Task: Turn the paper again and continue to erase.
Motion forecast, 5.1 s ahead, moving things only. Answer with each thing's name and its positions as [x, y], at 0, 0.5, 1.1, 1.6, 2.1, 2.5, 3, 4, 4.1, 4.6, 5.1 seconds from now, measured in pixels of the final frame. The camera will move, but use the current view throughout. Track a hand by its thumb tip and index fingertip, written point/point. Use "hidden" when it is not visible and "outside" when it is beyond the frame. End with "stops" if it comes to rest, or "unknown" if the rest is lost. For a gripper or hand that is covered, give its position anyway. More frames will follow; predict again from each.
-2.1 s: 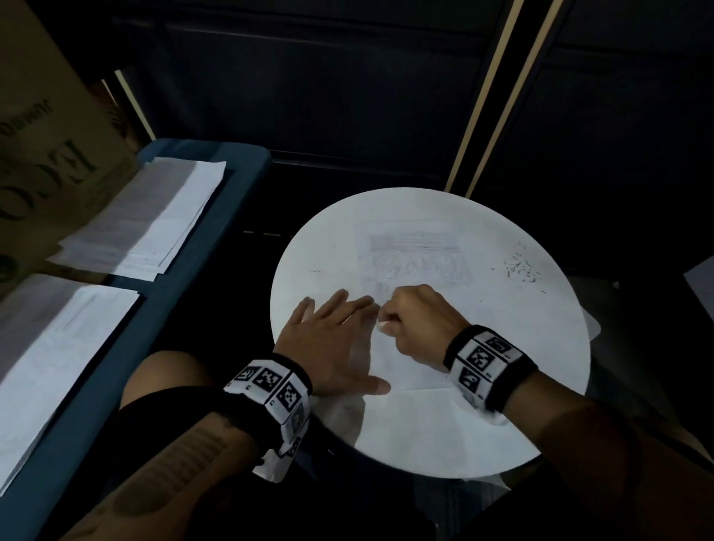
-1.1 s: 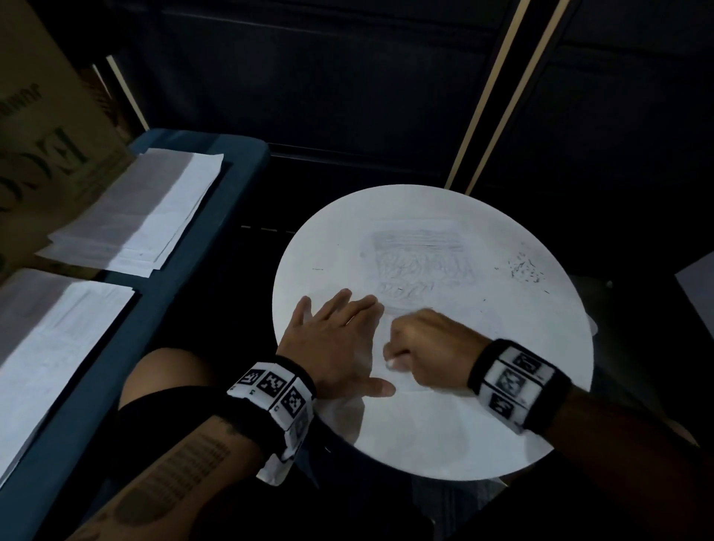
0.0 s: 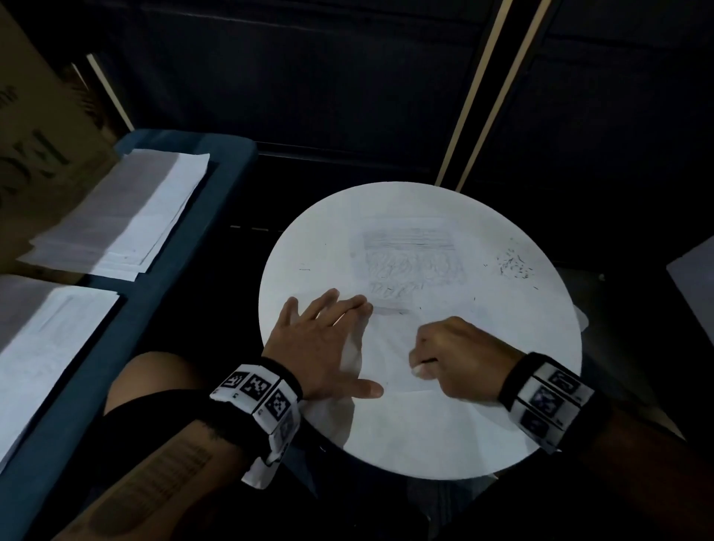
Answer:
white paper sheet with pencil marks: [407, 296] [407, 296] [407, 296] [411, 297] [421, 301] [429, 316] [411, 329] [403, 326] stops
small white eraser: [416, 370] [425, 356] [425, 335] [410, 355] [431, 353] [435, 335] [376, 298] [395, 334] [399, 339] [379, 312] [387, 326]
left hand: [385, 387]/[367, 298] [383, 388]/[370, 297] [356, 338]/[359, 326] [385, 366]/[381, 302] [389, 367]/[387, 301] [344, 324]/[364, 290] [396, 364]/[376, 274] stops
right hand: [420, 368]/[427, 378] [429, 353]/[428, 358] [428, 338]/[425, 341] [413, 351]/[425, 364] [430, 350]/[437, 360] [437, 339]/[437, 341] [379, 296]/[386, 304] [399, 332]/[412, 343] [398, 333]/[411, 342] [380, 309]/[394, 320] [388, 324]/[404, 335]

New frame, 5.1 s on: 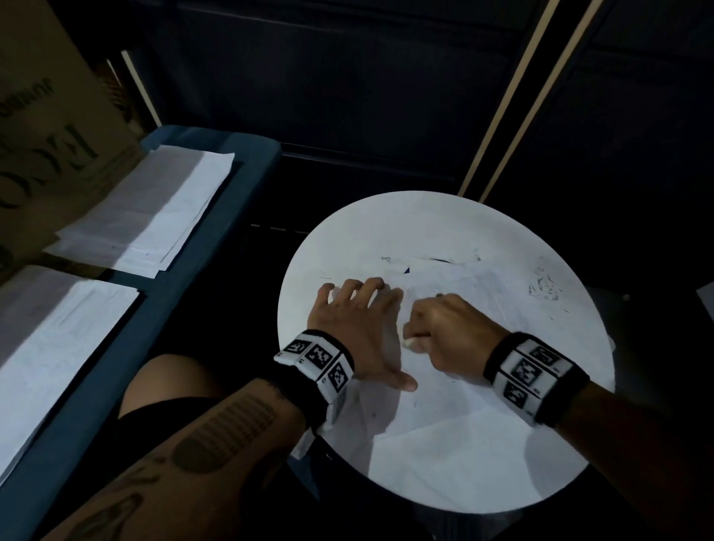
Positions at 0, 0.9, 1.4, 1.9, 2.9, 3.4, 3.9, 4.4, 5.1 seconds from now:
small white eraser: [408, 342] [440, 337] [421, 287] [414, 310] [426, 287] [415, 312] [429, 303] [393, 351] [403, 314]
left hand: [418, 384]/[397, 285] [404, 363]/[395, 285] [403, 382]/[404, 280] [401, 383]/[406, 278] [402, 384]/[404, 278] [392, 378]/[404, 278] [400, 378]/[414, 283] [386, 386]/[411, 282] [386, 383]/[403, 283]
right hand: [410, 341]/[426, 353] [440, 341]/[440, 344] [426, 285]/[445, 303] [420, 306]/[445, 319] [433, 284]/[452, 301] [426, 310]/[447, 318] [434, 299]/[442, 304] [408, 347]/[403, 362] [419, 306]/[413, 324]

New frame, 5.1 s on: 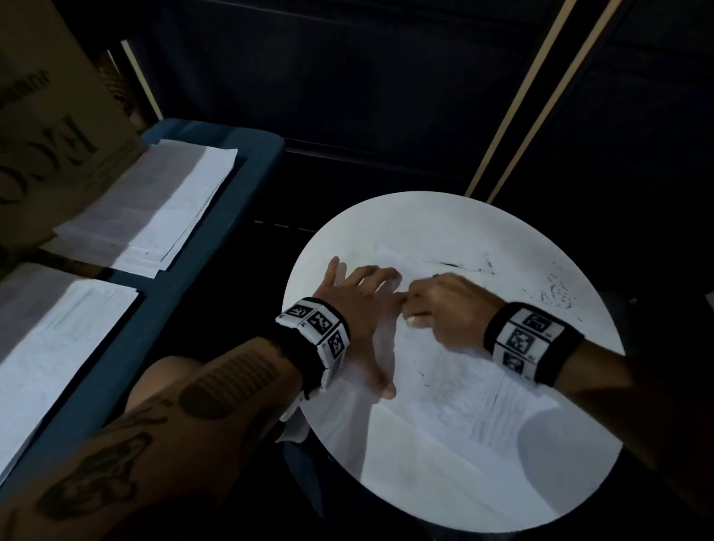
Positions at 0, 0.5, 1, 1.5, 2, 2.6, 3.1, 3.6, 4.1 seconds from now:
white paper sheet with pencil marks: [425, 349] [425, 349] [425, 349] [425, 349] [425, 349] [425, 349] [429, 355] [481, 374] [481, 374]
small white eraser: [411, 321] [399, 351] [398, 372] hidden hidden [465, 339] [507, 372] [577, 368] [520, 364]
left hand: [393, 394]/[411, 289] [390, 394]/[419, 289] [392, 394]/[419, 287] [392, 394]/[419, 287] [390, 393]/[420, 287] [394, 393]/[423, 285] [401, 388]/[406, 310] [398, 310]/[416, 312] [527, 355]/[521, 346]
right hand: [427, 313]/[421, 331] [424, 345]/[406, 357] [427, 372]/[409, 385] [421, 373]/[400, 384] [427, 384]/[405, 398] [465, 344]/[462, 341] [507, 378]/[504, 369] [573, 374]/[578, 367] [543, 365]/[529, 357]

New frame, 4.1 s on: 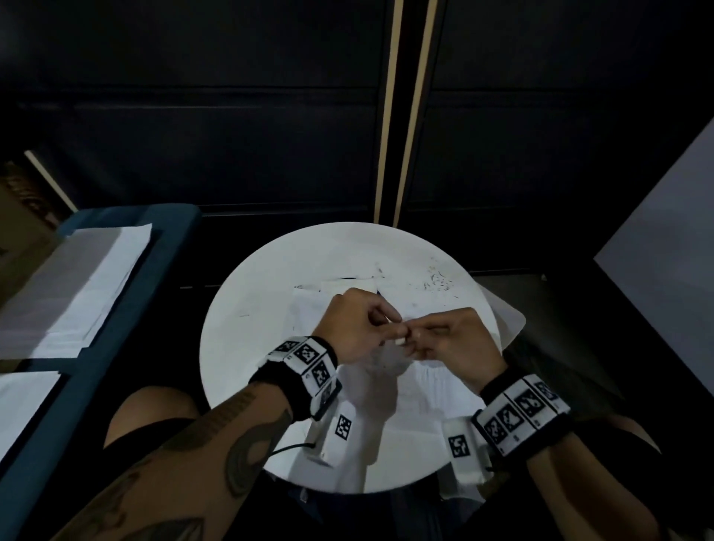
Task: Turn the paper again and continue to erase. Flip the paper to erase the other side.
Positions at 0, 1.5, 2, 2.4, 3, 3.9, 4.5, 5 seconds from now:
white paper sheet with pencil marks: [385, 355] [510, 326] [546, 240] [518, 219] [506, 212] [517, 197] [378, 253] [316, 355]
small white eraser: [399, 339] hidden hidden hidden hidden hidden hidden [320, 330]
left hand: [404, 331]/[397, 325] [367, 303]/[369, 310] [435, 307]/[455, 284] [426, 321]/[454, 295] [434, 319]/[464, 295] [418, 306]/[421, 305] [359, 245]/[354, 246] [312, 317]/[304, 321]
right hand: [416, 335]/[404, 331] [606, 326]/[598, 320] [621, 183]/[603, 182] [564, 150]/[556, 165] [540, 138]/[531, 138] [580, 107]/[563, 109] [397, 146]/[393, 144] [335, 350]/[331, 335]

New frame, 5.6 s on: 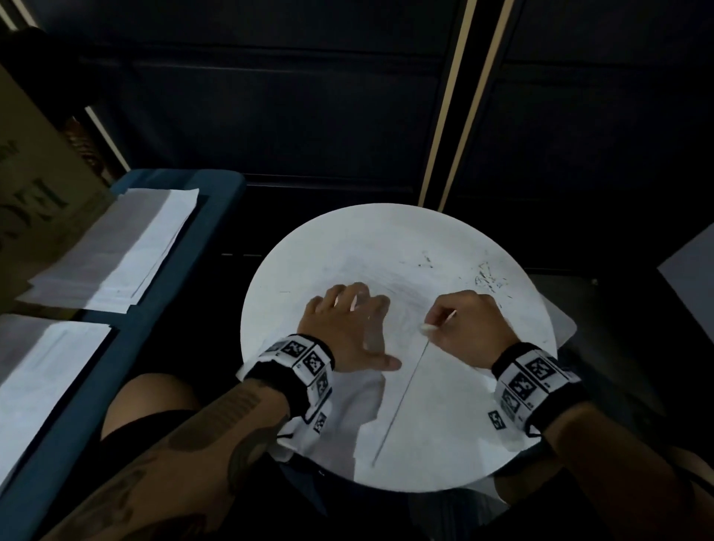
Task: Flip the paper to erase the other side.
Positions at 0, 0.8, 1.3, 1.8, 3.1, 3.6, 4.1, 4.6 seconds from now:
white paper sheet with pencil marks: [353, 346] [350, 350] [350, 350] [337, 341] [326, 325] [335, 332] [338, 321] [338, 321]
small white eraser: [427, 328] [410, 335] [406, 336] [426, 331] [413, 307] [416, 322] [397, 331] [408, 320]
left hand: [402, 362]/[385, 296] [397, 385]/[414, 315] [398, 385]/[412, 316] [386, 379]/[410, 300] [364, 388]/[378, 367] [391, 364]/[397, 296] [389, 372]/[410, 303] [391, 373]/[412, 301]
right hand: [425, 327]/[432, 330] [409, 333]/[410, 339] [409, 339]/[404, 344] [428, 335]/[432, 343] [416, 310]/[424, 316] [416, 323]/[417, 324] [402, 330]/[398, 338] [408, 316]/[407, 326]

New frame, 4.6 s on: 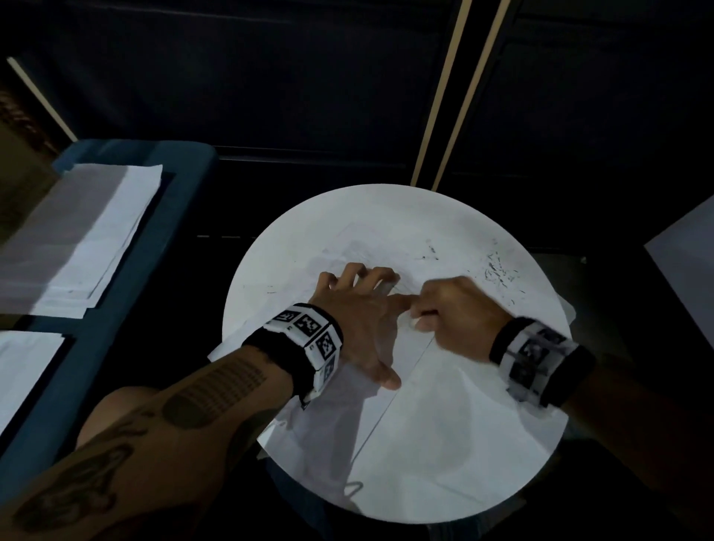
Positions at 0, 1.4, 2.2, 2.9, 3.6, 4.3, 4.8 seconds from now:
small white eraser: [415, 322] [415, 319] [423, 303] [426, 315] [409, 325] [414, 309] [415, 303]
left hand: [398, 385]/[418, 300] [404, 376]/[418, 292] [402, 376]/[418, 288] [402, 376]/[418, 287] [402, 374]/[413, 281] stops
right hand: [415, 319]/[414, 329] [423, 309]/[421, 317] [425, 300]/[422, 309] [434, 307]/[430, 321] [414, 328]/[419, 341] [417, 315]/[425, 325] [417, 305]/[435, 314]

